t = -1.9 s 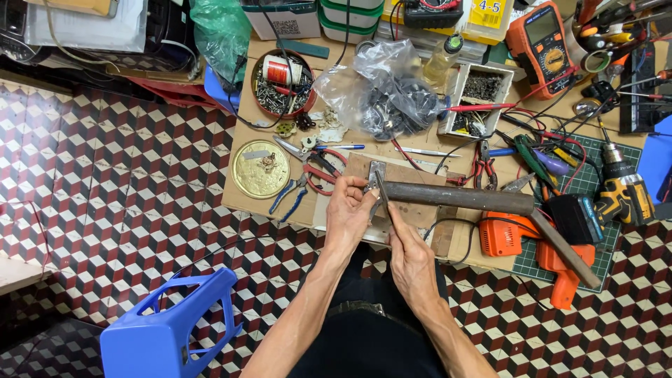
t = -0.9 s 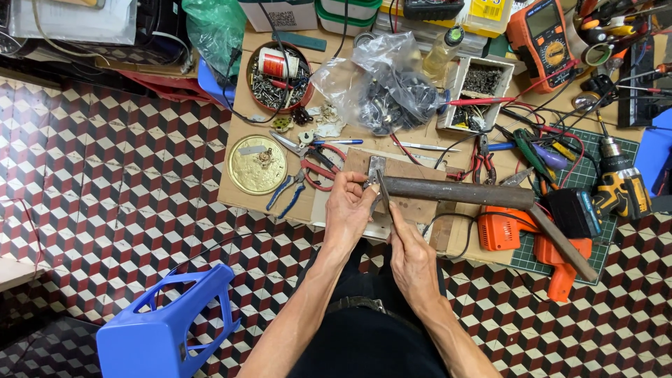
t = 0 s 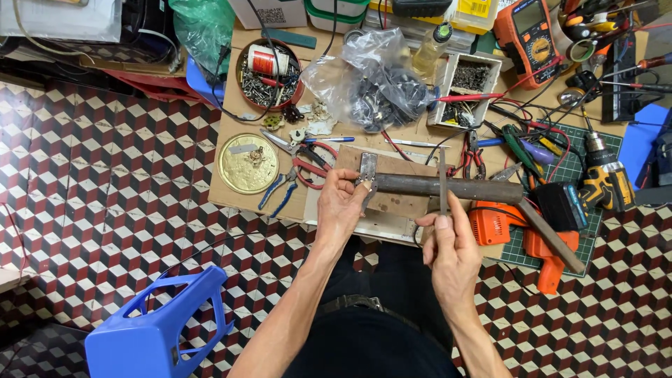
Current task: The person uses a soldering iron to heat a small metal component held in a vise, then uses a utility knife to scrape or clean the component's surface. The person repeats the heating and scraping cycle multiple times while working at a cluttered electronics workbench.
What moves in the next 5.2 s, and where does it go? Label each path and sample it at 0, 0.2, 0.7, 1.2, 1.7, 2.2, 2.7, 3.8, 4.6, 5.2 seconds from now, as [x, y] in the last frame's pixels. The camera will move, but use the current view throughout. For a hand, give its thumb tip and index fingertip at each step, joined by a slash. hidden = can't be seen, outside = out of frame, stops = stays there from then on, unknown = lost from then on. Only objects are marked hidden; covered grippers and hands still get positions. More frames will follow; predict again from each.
flat metal file: [443, 189] [419, 194] [381, 200] [378, 191] [381, 199] [382, 202] [378, 194] [380, 201] [380, 200] [388, 200]
right hand: [442, 221]/[447, 193] [427, 219]/[418, 203] [390, 221]/[388, 201] [388, 217]/[385, 190] [390, 219]/[387, 192] [391, 223]/[387, 197] [389, 218]/[384, 191] [388, 221]/[383, 196] [388, 220]/[384, 194] [399, 214]/[392, 191]

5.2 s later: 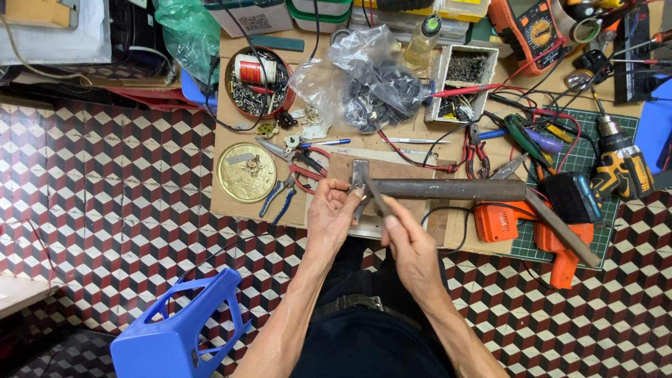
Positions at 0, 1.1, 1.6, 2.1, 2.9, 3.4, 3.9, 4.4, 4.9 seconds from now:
flat metal file: [381, 205] [371, 194] [371, 192] [364, 186] [370, 188] [366, 188] [399, 182] [380, 204] [384, 198]
right hand: [392, 219]/[385, 195] [389, 222]/[375, 197] [387, 218]/[374, 196] [385, 213]/[371, 190] [391, 215]/[377, 194] [389, 212]/[372, 190] [409, 207]/[407, 182] [396, 229]/[386, 203] [397, 219]/[389, 197]

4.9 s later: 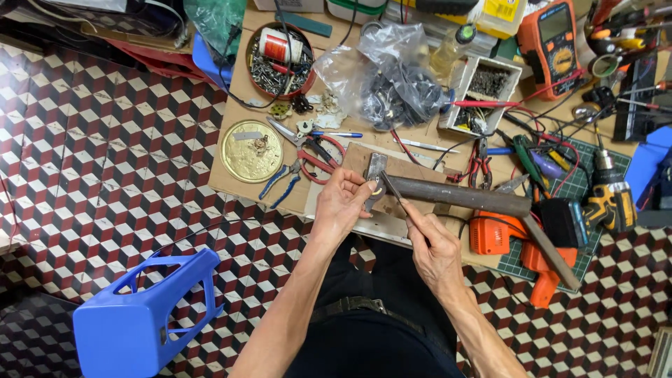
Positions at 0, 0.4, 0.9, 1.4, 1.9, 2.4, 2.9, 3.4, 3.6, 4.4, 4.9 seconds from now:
flat metal file: [399, 198] [411, 144] [434, 132] [474, 141] [478, 134] [480, 132] [478, 134] [466, 137] [452, 149] [432, 181] [420, 181]
small metal switch component: [376, 186] [375, 180] [386, 178] [427, 169] [426, 169] [427, 167] [424, 167] [413, 165] [404, 162] [383, 161] [378, 161]
left hand: [374, 184]/[363, 182] [373, 179]/[361, 172] [377, 175]/[373, 175] [419, 176]/[417, 156] [427, 178]/[421, 155] [426, 176]/[419, 154] [423, 176]/[418, 152] [417, 174]/[407, 144] [403, 166]/[390, 149] [379, 156]/[376, 144] [378, 171]/[366, 164]
right hand: [408, 221]/[405, 198] [419, 165]/[418, 154] [439, 161]/[431, 155] [448, 181]/[439, 147] [450, 180]/[442, 148] [452, 178]/[444, 149] [447, 178]/[442, 150] [437, 179]/[432, 151] [435, 178]/[424, 156] [440, 200]/[435, 180] [432, 203]/[426, 181]

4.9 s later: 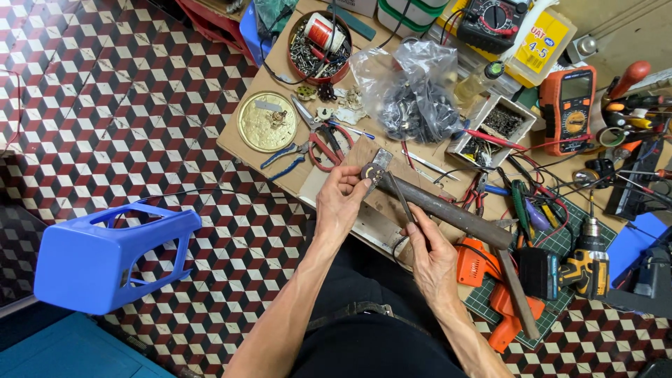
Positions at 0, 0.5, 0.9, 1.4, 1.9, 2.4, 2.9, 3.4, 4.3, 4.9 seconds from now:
flat metal file: [404, 204] [382, 197] [382, 193] [413, 197] [397, 198] [391, 202] [388, 198] stops
small metal switch component: [371, 173] [372, 175] [371, 173] [375, 179] [381, 167] stops
left hand: [367, 183]/[359, 173] [369, 182]/[361, 170] [368, 180]/[363, 173] [370, 182]/[364, 173] [375, 172]/[369, 161] [373, 172]/[374, 158] stops
right hand: [409, 227]/[410, 205] [390, 220]/[389, 197] [393, 224]/[390, 197] [417, 230]/[421, 203] [407, 235]/[405, 206] [403, 236]/[399, 208] [396, 235]/[393, 202] stops

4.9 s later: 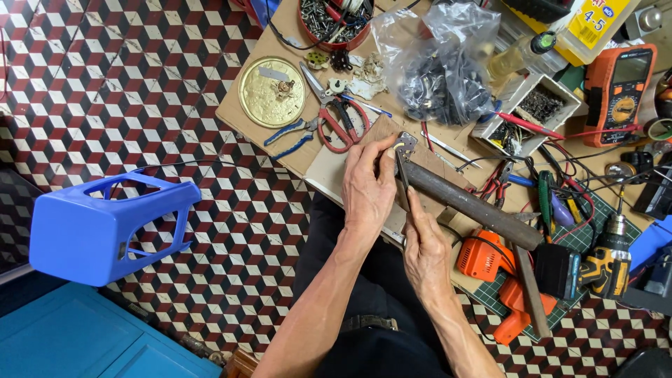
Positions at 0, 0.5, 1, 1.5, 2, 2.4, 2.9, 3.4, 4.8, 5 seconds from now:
flat metal file: [405, 182] [404, 177] [406, 181] [407, 185] [406, 180] [407, 181] [415, 179] [429, 191] [407, 173] [395, 165]
small metal switch component: [402, 145] [403, 143] [402, 144] [402, 144] [402, 146] [403, 143] [404, 145] [403, 150] [383, 152] [379, 153]
left hand: [389, 152]/[390, 137] [389, 153]/[391, 138] [388, 154]/[389, 139] [388, 154]/[390, 138] [388, 155]/[391, 139] [388, 154]/[391, 138] [389, 154]/[391, 139] [391, 155]/[389, 143] [381, 153]/[371, 146] [379, 154]/[369, 146]
right hand: [412, 221]/[412, 187] [414, 220]/[412, 184] [416, 223]/[413, 189] [416, 223]/[414, 188] [414, 222]/[413, 186] [414, 222]/[413, 188] [420, 214]/[423, 185] [433, 227]/[438, 196] [405, 200]/[410, 176] [392, 195]/[402, 170]

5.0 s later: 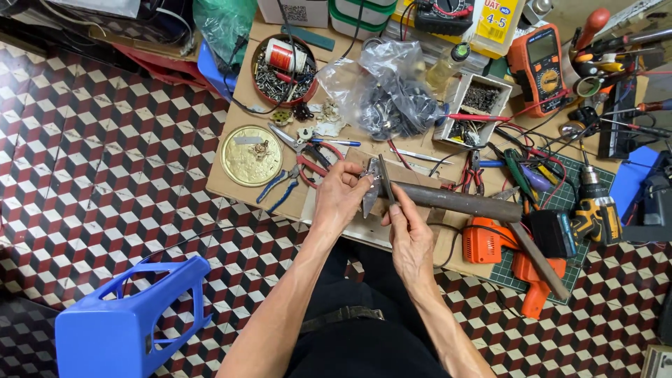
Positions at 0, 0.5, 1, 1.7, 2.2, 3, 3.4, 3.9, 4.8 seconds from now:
right hand: [394, 210]/[395, 186] [384, 208]/[385, 184] [378, 216]/[383, 189] [377, 209]/[382, 181] [376, 209]/[382, 183] [380, 214]/[383, 188] [378, 207]/[382, 181] stops

